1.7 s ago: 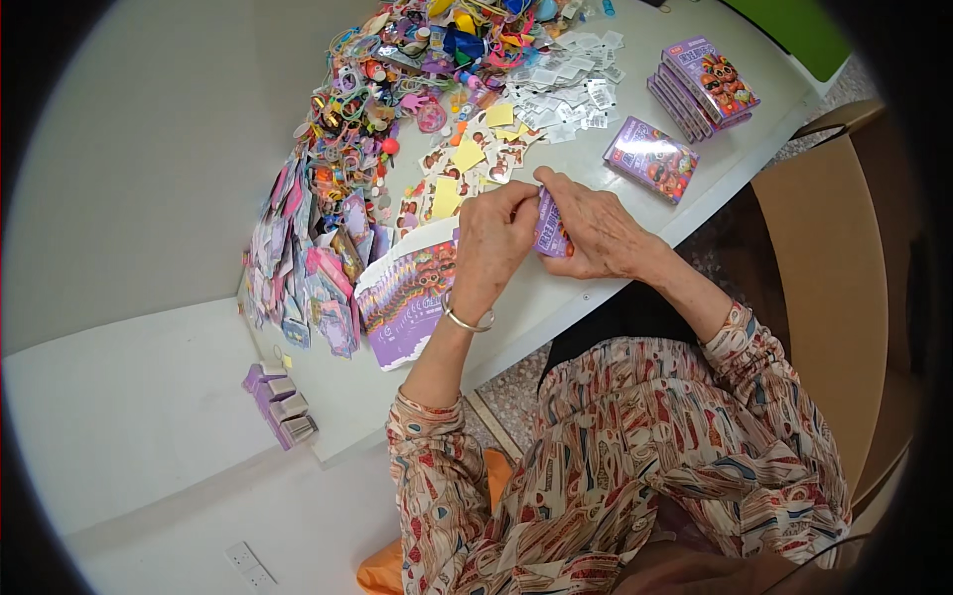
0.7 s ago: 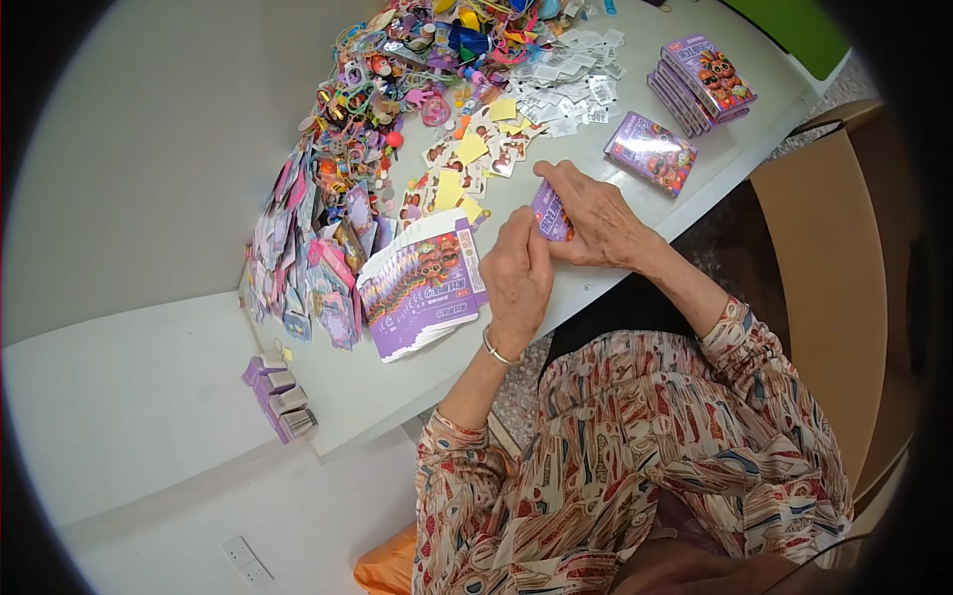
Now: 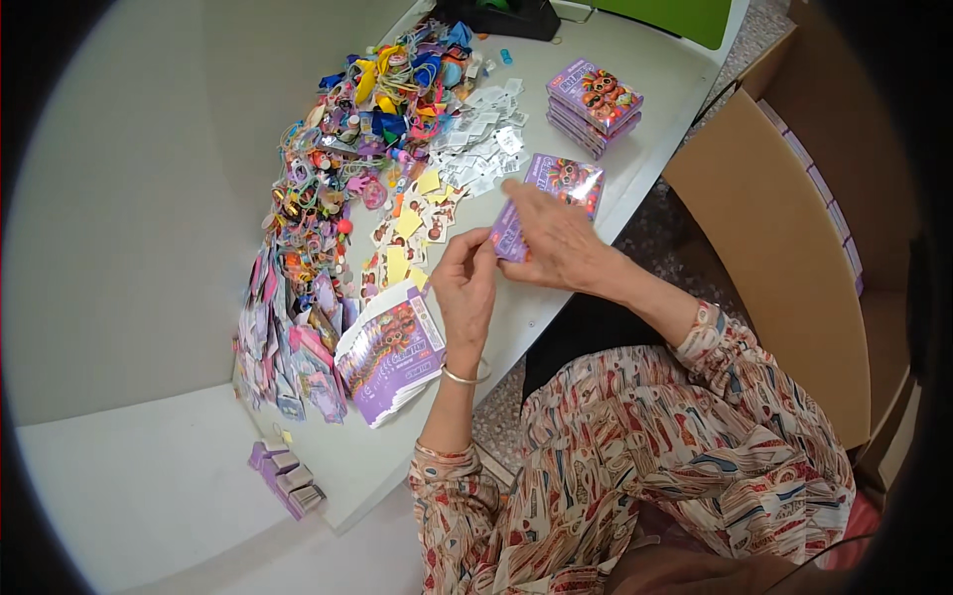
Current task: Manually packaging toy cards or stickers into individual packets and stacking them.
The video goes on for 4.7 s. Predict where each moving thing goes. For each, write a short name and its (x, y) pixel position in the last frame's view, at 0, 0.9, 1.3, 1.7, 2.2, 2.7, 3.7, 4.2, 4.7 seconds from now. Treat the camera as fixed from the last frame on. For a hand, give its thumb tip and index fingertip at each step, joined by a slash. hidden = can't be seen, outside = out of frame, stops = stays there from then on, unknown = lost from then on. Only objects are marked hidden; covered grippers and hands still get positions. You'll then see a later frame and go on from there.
purple cartoon toy box: (515, 235) (520, 282) (520, 282) (520, 282) (520, 282) (520, 282) (558, 193) (597, 68) (616, 79)
purple cartoon toy box: (566, 184) (557, 187) (557, 189) (557, 188) (557, 189) (560, 192) (559, 207) (601, 89) (629, 97)
left hand: (487, 243)/(489, 232) (514, 198)/(514, 196) (515, 202)/(517, 197) (515, 201)/(515, 195) (518, 203)/(518, 196) (525, 210)/(527, 206) (590, 224)/(553, 160) (621, 110)/(578, 28) (653, 121)/(596, 33)
right hand: (506, 263)/(507, 191) (566, 220)/(560, 172) (568, 220)/(563, 171) (568, 217)/(563, 172) (567, 217)/(563, 175) (568, 224)/(561, 180) (649, 171)/(635, 158) (675, 93)/(648, 90) (675, 87)/(630, 81)

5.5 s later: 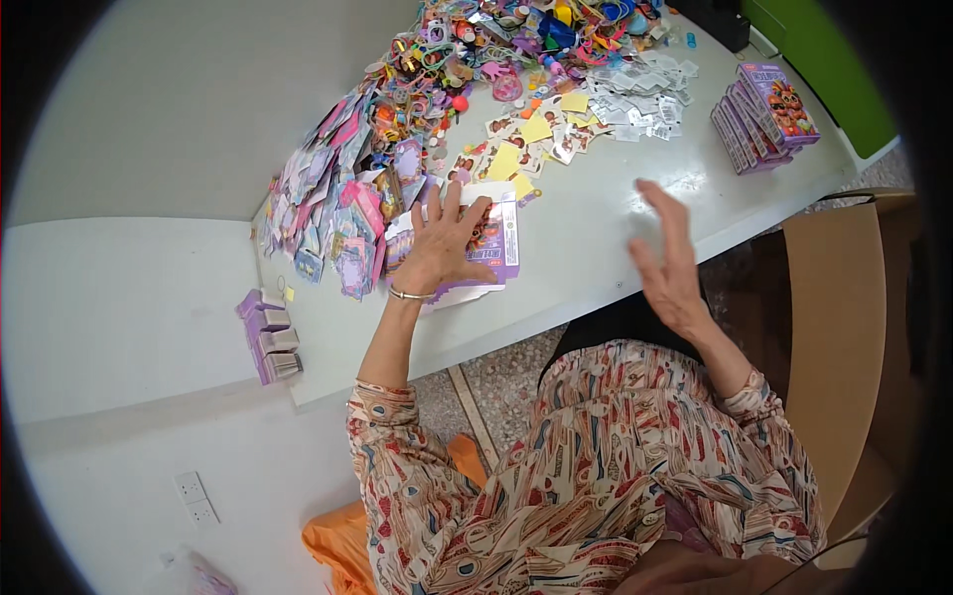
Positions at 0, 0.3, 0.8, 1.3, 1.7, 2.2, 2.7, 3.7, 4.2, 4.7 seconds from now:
purple cartoon toy box: (479, 238) (503, 226) (603, 202) (618, 228) (634, 246) (637, 235) (631, 243) (637, 248) (658, 188) (669, 191)
purple cartoon toy box: hidden hidden (479, 238) (479, 238) (479, 238) (479, 238) (479, 238) (479, 238) (478, 237) (551, 214)
left hand: (491, 275)/(486, 203) (502, 196)/(487, 194) (590, 189)/(572, 171) (583, 224)/(577, 194) (604, 250)/(608, 186) (618, 233)/(611, 186) (597, 218)/(600, 201) (604, 225)/(603, 198) (499, 246)/(488, 201) (555, 178)/(539, 185)
right hand: (635, 239)/(657, 185) (551, 265)/(579, 202) (583, 231)/(623, 168) (598, 250)/(616, 205) (619, 277)/(629, 233) (613, 259)/(631, 218) (615, 271)/(632, 224) (616, 266)/(633, 219) (618, 211)/(644, 137) (534, 263)/(579, 181)

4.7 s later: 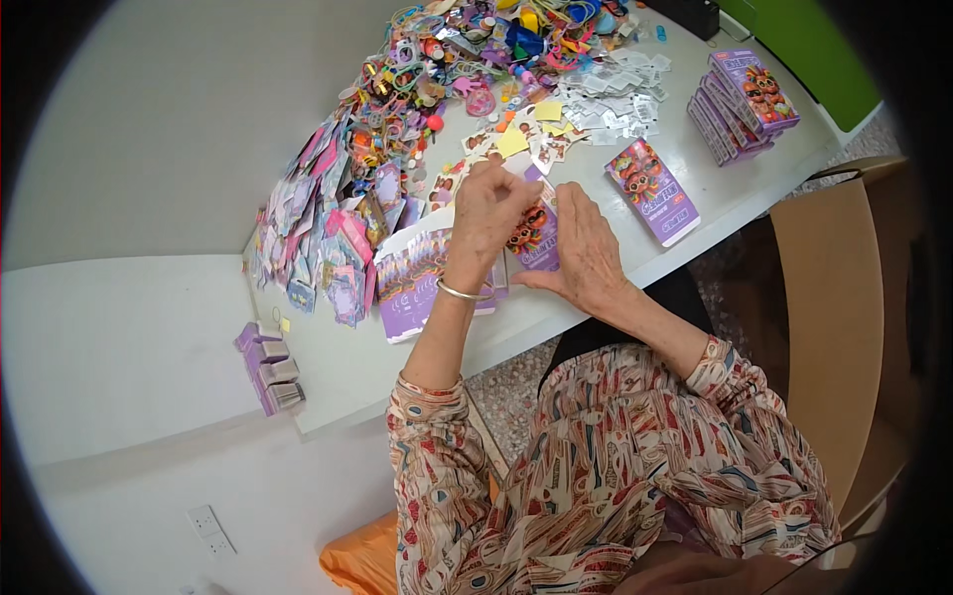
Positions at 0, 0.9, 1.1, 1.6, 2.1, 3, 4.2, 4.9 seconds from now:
purple cartoon toy box: (533, 228) (584, 247) (590, 252) (593, 267) (601, 263) (604, 277) (578, 212) (572, 209)
left hand: (534, 190)/(519, 198) (549, 235)/(540, 208) (550, 245)/(546, 214) (563, 292)/(560, 217) (563, 254)/(552, 214) (555, 263)/(558, 240) (560, 223)/(566, 208) (392, 180)/(374, 185)
right hand: (521, 277)/(559, 190) (562, 266)/(583, 220) (568, 268)/(569, 225) (576, 282)/(563, 251) (576, 272)/(575, 245) (578, 237)/(589, 252) (572, 272)/(592, 177) (577, 251)/(582, 175)

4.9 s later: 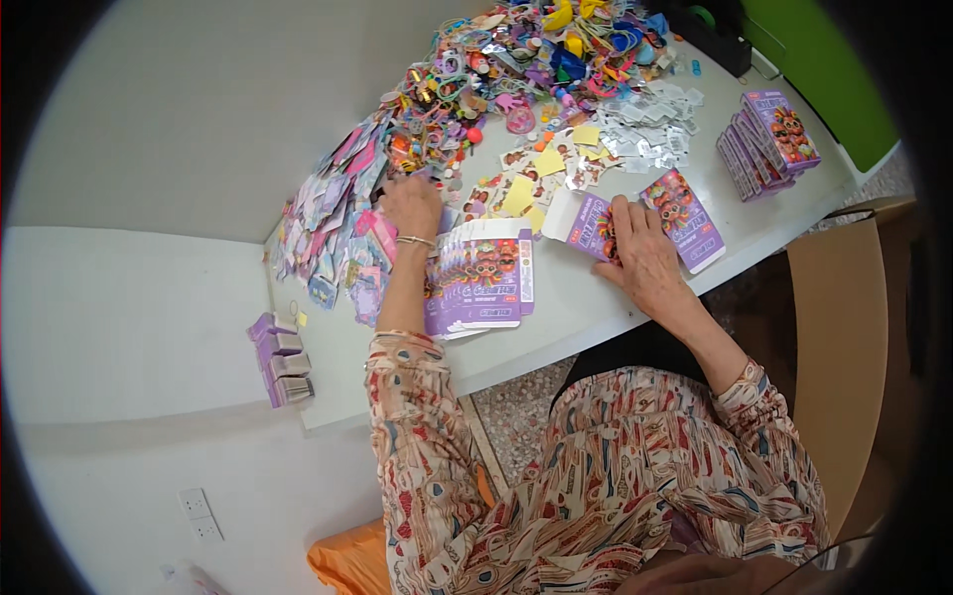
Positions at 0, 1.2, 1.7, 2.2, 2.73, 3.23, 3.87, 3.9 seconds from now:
purple cartoon toy box: (683, 220) (683, 220) (672, 193) (687, 192) (674, 212) (655, 248) (645, 247) (646, 247)
blue and purple picture card: (407, 190) (557, 237) stops
pastel picture card: hidden (422, 217) (521, 165) (575, 213) (597, 246) (589, 241) (601, 209) (603, 208)
left hand: (430, 185)/(412, 187) (428, 209)/(414, 211) (501, 147)/(500, 148) (550, 183)/(553, 192) (616, 213)/(618, 202) (608, 218)/(605, 193) (606, 189)/(613, 153) (595, 175)/(595, 140)
right hand: (605, 272)/(617, 199) (608, 282)/(623, 206) (663, 233)/(695, 176) (669, 225)/(695, 151) (655, 258)/(686, 170) (689, 188)/(644, 231) (656, 228)/(646, 243) (660, 225)/(649, 239)

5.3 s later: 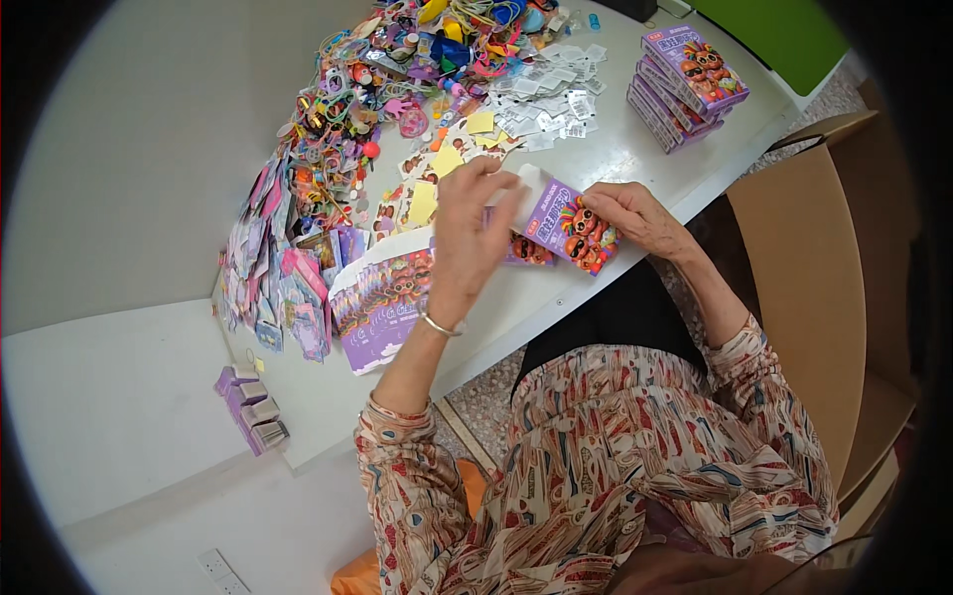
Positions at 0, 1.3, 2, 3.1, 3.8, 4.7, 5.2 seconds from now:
purple cartoon toy box: (572, 228) (564, 217) (602, 208) (587, 208) (584, 187) stops
yellow-backed sticker: hidden (428, 177) (566, 176) hidden hidden hidden hidden
left hand: (520, 198)/(514, 180) (430, 159)/(419, 155) (514, 134)/(510, 136) (542, 181)/(544, 167) (414, 119)/(393, 132) (415, 117)/(407, 128) (411, 125)/(409, 125)
right hand: (585, 198)/(584, 219) (575, 187)/(578, 190) (619, 186)/(619, 184) (599, 177)/(602, 182) (608, 154)/(601, 165) (597, 159)/(592, 167) (595, 158)/(589, 166)

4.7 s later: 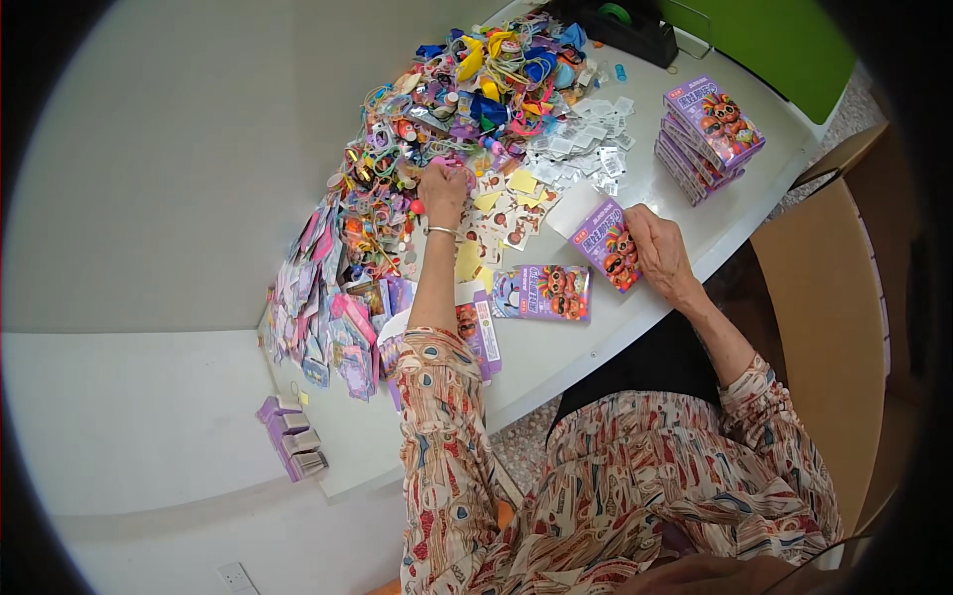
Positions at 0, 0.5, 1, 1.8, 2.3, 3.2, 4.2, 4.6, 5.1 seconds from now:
pink trinket in clear wrapper: (449, 188) (449, 188) (455, 190) (468, 169) (478, 166) (575, 221) (594, 217) hidden hidden
left hand: (451, 172)/(444, 182) (448, 182)/(446, 181) (464, 195)/(459, 186) (470, 167)/(464, 163) (475, 171)/(473, 167) (532, 231)/(544, 219) (554, 212)/(558, 195) (567, 234)/(563, 212) (586, 252)/(583, 236)

